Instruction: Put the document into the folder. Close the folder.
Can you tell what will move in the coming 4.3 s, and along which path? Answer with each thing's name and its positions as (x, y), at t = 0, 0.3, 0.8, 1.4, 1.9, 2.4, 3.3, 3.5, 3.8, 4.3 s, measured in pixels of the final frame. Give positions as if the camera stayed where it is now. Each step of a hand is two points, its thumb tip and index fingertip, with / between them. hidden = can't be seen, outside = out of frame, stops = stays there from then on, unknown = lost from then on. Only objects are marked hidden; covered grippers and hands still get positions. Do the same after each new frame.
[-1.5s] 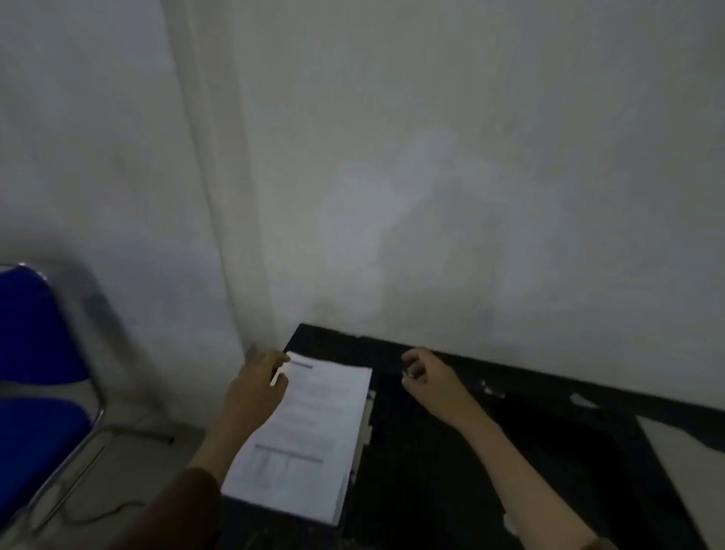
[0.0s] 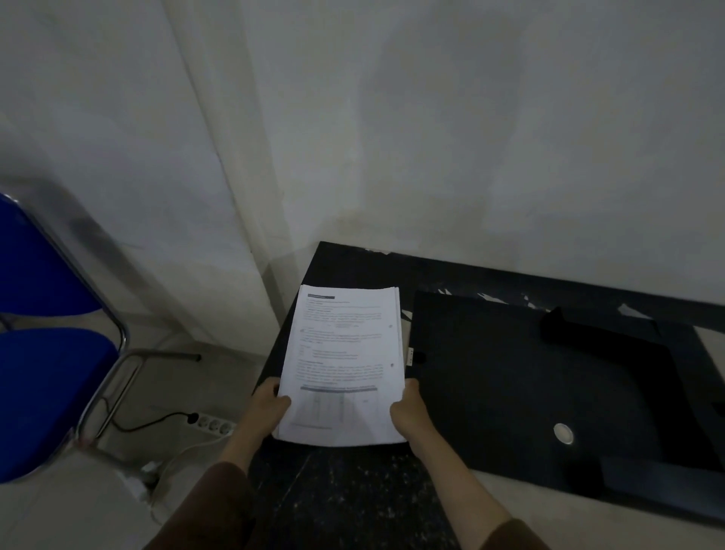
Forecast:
stack of printed white paper: (343, 363) (393, 350) (517, 376) (570, 401) (636, 410) (689, 419) (706, 421) stops
left hand: (282, 402)/(286, 387) (323, 387)/(335, 366) (439, 397)/(446, 360) (483, 423)/(482, 372) (537, 429)/(533, 378) (579, 444)/(571, 392) (576, 430)/(557, 398) (488, 431)/(465, 396) (444, 435)/(405, 414) (420, 417)/(393, 402)
right hand: (396, 401)/(395, 386) (447, 405)/(441, 385) (567, 441)/(555, 415) (659, 468)/(646, 444) (704, 464)/(698, 450) (707, 466)/(698, 480) outside (690, 488)/(679, 450) (639, 493)/(622, 448) (593, 503)/(595, 454)

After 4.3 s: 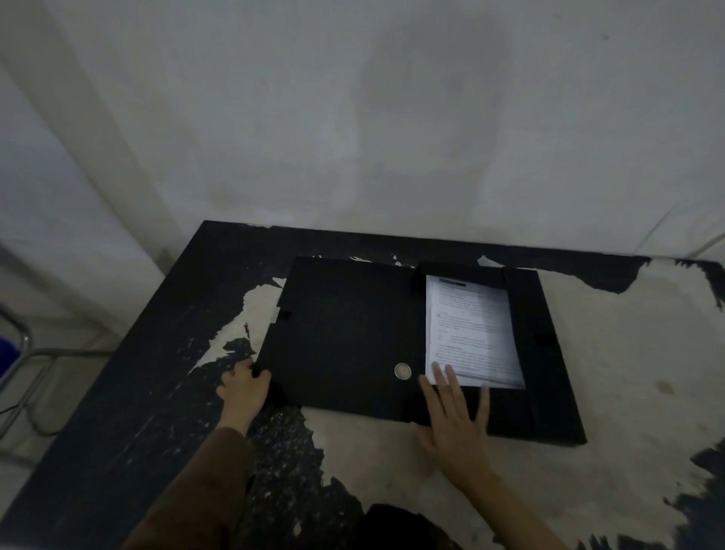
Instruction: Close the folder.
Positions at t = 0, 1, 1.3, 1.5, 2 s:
black box folder: (413, 340) (408, 334) (433, 343) (472, 365) (500, 347)
left hand: (266, 370)/(248, 361) (264, 360)/(258, 333) (364, 350)/(350, 303) (432, 366)/(423, 308) (449, 373)/(448, 335)
right hand: (408, 426)/(421, 385) (343, 401)/(342, 363) (382, 312)/(371, 272) (421, 293)/(405, 274) (573, 366)/(564, 332)

